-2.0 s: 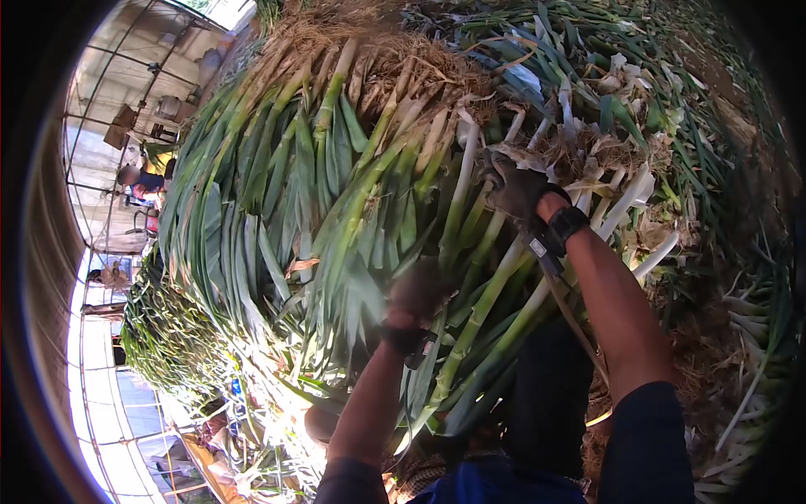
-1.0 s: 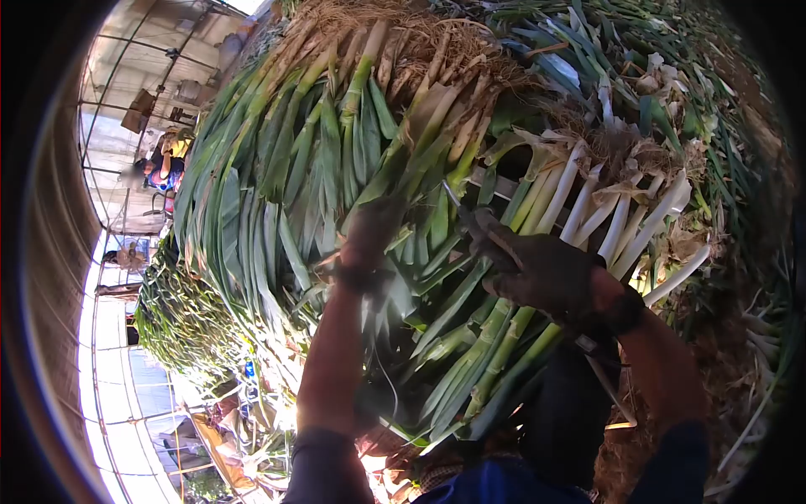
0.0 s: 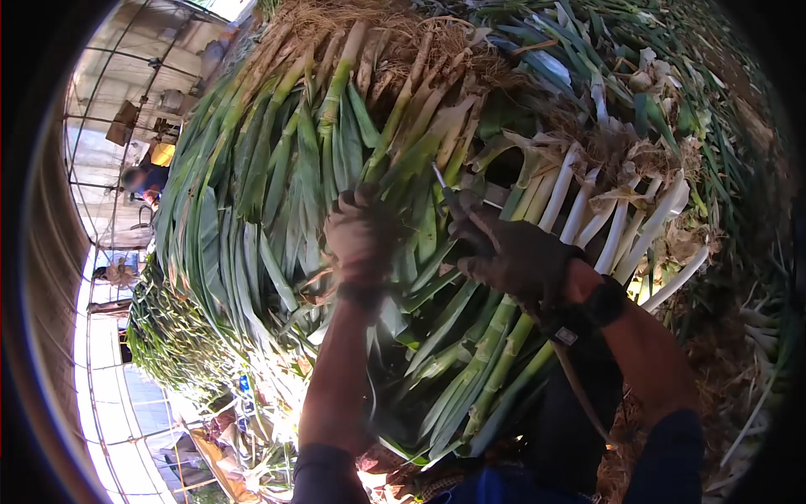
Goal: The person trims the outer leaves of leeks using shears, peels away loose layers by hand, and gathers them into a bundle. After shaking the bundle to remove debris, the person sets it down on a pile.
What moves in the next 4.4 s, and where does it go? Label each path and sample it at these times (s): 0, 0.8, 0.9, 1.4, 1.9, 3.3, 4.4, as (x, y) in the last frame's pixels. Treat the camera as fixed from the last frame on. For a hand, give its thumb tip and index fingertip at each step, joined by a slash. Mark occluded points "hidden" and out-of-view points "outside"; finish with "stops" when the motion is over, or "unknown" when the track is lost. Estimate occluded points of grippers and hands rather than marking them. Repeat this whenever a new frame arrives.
air nozzle tool with hose: (453, 203) (480, 163) (475, 207) (522, 260) (497, 258) (465, 196) (468, 155)
slender leek: (408, 170) (411, 178) (415, 182) (560, 254) (547, 234) stops
thick leek: hidden hidden hidden (414, 170) (413, 170) (422, 200) (417, 226)
left hand: (384, 208)/(371, 189) (404, 218)/(385, 210) (407, 221)/(388, 213) (521, 335)/(506, 329) (390, 193)/(383, 185) (415, 253)/(401, 240) (410, 269)/(413, 263)
right hand: (468, 255)/(470, 193) (480, 215)/(488, 158) (496, 281)/(493, 214) (551, 330)/(552, 244) (523, 331)/(522, 254) (477, 250)/(477, 182) (469, 212)/(474, 151)

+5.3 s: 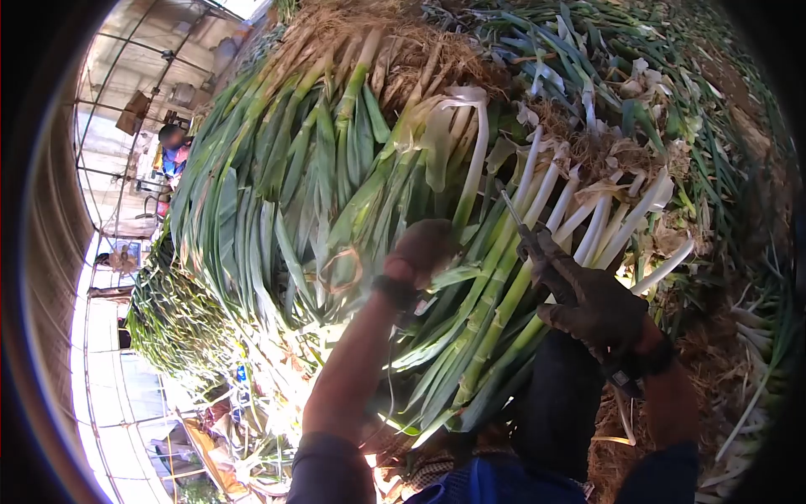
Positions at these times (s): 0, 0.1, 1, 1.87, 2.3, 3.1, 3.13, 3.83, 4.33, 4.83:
air nozzle tool with hose: (529, 237) (536, 220) (668, 57) (558, 217) (563, 222) (574, 225) (575, 224) (579, 234) (570, 244) (515, 207)
thick leek: (463, 212) (472, 220) (519, 235) (527, 220) (522, 219) (512, 203) (512, 203) (512, 203) (506, 210) (511, 242)
loose green leek leaves: hidden hidden hidden hidden (494, 168) (541, 92) (594, 86) hidden hidden hidden
green leek leaf: hidden hidden hidden hidden hidden (490, 257) (490, 257) (469, 219) hidden hidden
left hand: (458, 245)/(455, 241) (465, 260)/(461, 254) (483, 294)/(475, 286) (499, 231)/(498, 220) (494, 232)/(496, 228) outside outside (414, 225)/(422, 216) (498, 223)/(485, 214) (494, 281)/(490, 266)
right hand: (548, 307)/(552, 231) (544, 296)/(548, 224) (646, 59)/(653, 52) (565, 276)/(576, 216) (572, 282)/(579, 222) (583, 286)/(590, 226) (584, 285)/(591, 225) (585, 289)/(589, 232) (581, 305)/(584, 243) (526, 274)/(527, 206)

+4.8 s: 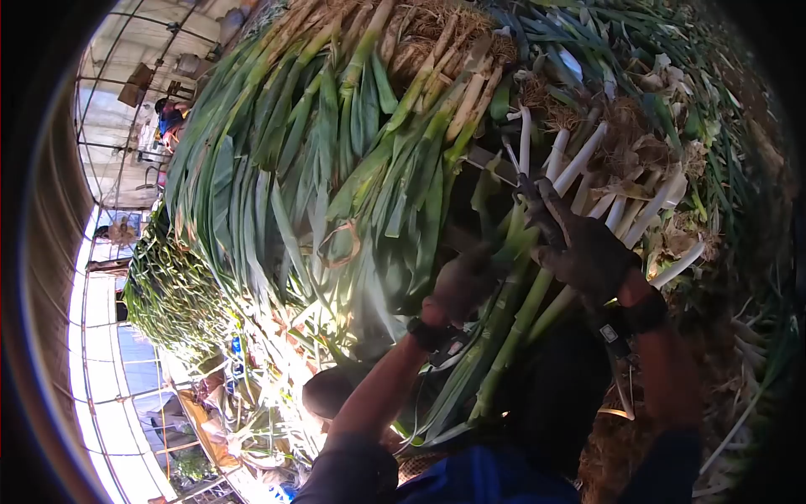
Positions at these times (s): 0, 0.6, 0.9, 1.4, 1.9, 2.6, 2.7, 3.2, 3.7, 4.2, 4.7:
air nozzle tool with hose: (529, 190) (489, 159) (506, 108) (510, 157) (481, 211) (491, 189) (500, 157) (508, 119) (546, 186) (518, 203) (485, 176)
thick leek: (523, 227) (530, 156) stops
thin leek: (455, 154) (452, 129) (461, 129) (473, 136) (469, 148) (466, 155) (467, 154) (468, 153) (464, 148) (501, 161) (484, 138)
long green leek leaf: hidden hidden hidden hidden hidden hidden (442, 109) (442, 107) (517, 87) hidden hidden
left hand: (499, 266)/(496, 250) (454, 194)/(453, 177) (450, 179)/(448, 160) (454, 168)/(449, 170) (455, 167)/(444, 169) (439, 177)/(442, 172) (436, 181)/(441, 175) (435, 182)/(441, 175) (449, 11)/(457, 1) (486, 208)/(479, 201) (435, 160)/(428, 149)
right hand: (536, 263)/(541, 190) (499, 200)/(504, 149) (506, 140)/(515, 102) (529, 209)/(527, 153) (505, 254)/(502, 204) (509, 235)/(508, 182) (511, 207)/(514, 155) (521, 159)/(518, 116) (554, 253)/(565, 182) (541, 265)/(542, 197) (508, 236)/(511, 170)

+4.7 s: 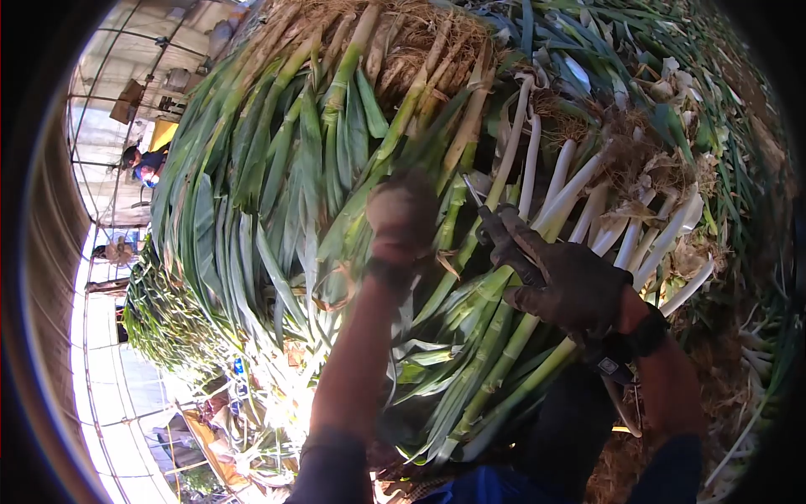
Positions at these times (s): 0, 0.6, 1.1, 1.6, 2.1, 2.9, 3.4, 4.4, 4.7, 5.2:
air nozzle tool with hose: (492, 223) (455, 192) (487, 113) (499, 145) (492, 155) (536, 211) (597, 79) (526, 259) (535, 253) (491, 232)
long leek: (435, 164) (431, 161) (432, 162) (439, 196) (444, 209) (530, 268) (538, 263) (564, 236) stops
green leek leaf strip: hidden hidden hidden hidden hidden hidden hidden (437, 172) (451, 43) hidden
left hand: (433, 194)/(424, 180) (422, 179)/(415, 175) (419, 179)/(416, 178) (435, 255)/(416, 239) (449, 258)/(439, 226) (509, 335)/(508, 302) (524, 318)/(519, 283) (426, 213)/(425, 209) (415, 68)/(421, 56) (391, 190)/(368, 180)
right hand: (519, 294)/(521, 213) (468, 258)/(465, 221) (480, 153)/(489, 109) (501, 200)/(505, 143) (494, 207)/(498, 150) (563, 280)/(559, 198) (600, 114)/(597, 77) (548, 336)/(552, 250) (554, 325)/(556, 240) (520, 309)/(519, 232)

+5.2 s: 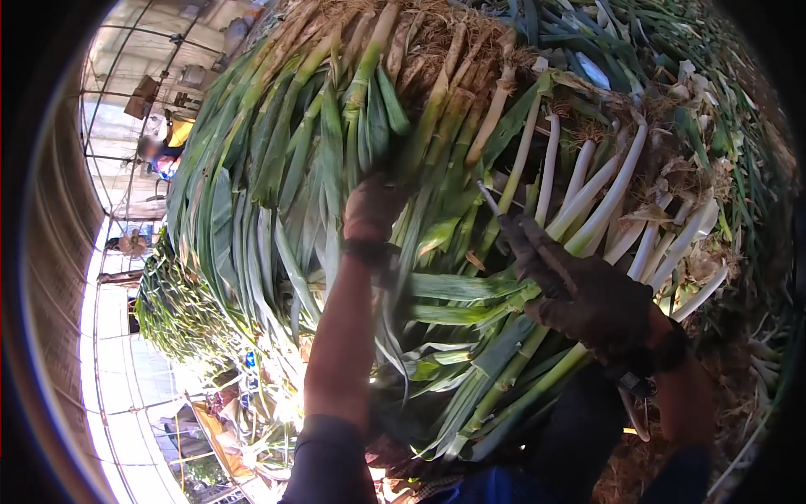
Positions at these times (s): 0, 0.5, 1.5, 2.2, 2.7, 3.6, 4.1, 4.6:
air nozzle tool with hose: (513, 232) (421, 218) (474, 168) (496, 134) (543, 240) (514, 244) (482, 242) (461, 240)
long leek: (413, 151) (403, 156) (432, 198) (439, 211) (541, 234) (604, 247) stops
thick leek: hidden hidden hidden hidden (424, 166) (416, 151) (421, 172) (427, 183)
left hand: (411, 188)/(389, 178) (397, 189)/(388, 182) (434, 250)/(421, 234) (440, 266)/(428, 252) (534, 298)/(521, 290) (410, 188)/(394, 174) (425, 223)/(409, 216) (432, 226)/(419, 214)
right hand: (539, 310)/(540, 233) (437, 260)/(440, 200) (482, 222)/(492, 157) (499, 188)/(507, 127) (572, 312)/(570, 220) (546, 315)/(540, 231) (504, 323)/(501, 237) (476, 304)/(476, 227)

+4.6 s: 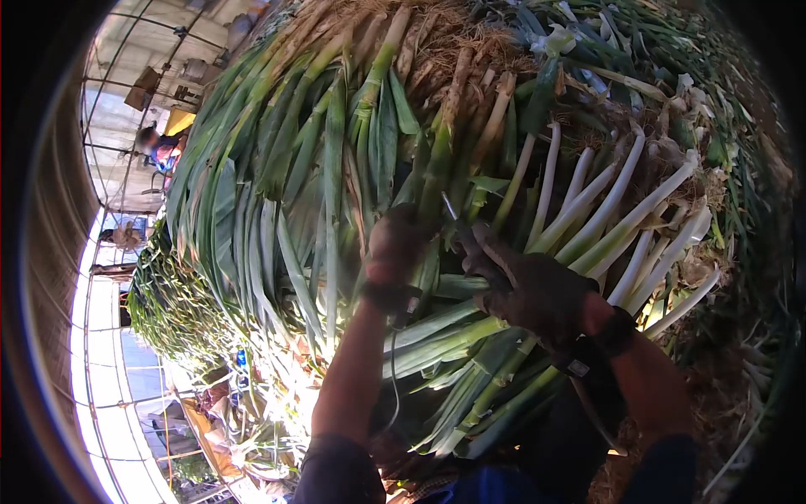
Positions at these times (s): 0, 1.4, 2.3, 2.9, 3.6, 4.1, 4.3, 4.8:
air nozzle tool with hose: (467, 237) (478, 113) (571, 271) (557, 244) (487, 223) (445, 195) (464, 156) (463, 143)
thick leek: (433, 183) (443, 185) (490, 114) (525, 180) stops
left hand: (436, 225)/(423, 213) (445, 236)/(429, 228) (487, 175)/(474, 160) (449, 203)/(427, 186) (421, 155)/(419, 147) (433, 176)/(420, 169) (436, 179)/(419, 162) (429, 196)/(433, 190)
right hand: (481, 299)/(482, 226) (473, 153)/(482, 106) (591, 358)/(594, 260) (576, 320)/(580, 235) (507, 286)/(508, 215) (455, 240)/(458, 190) (466, 190)/(471, 148) (471, 180)/(478, 140)

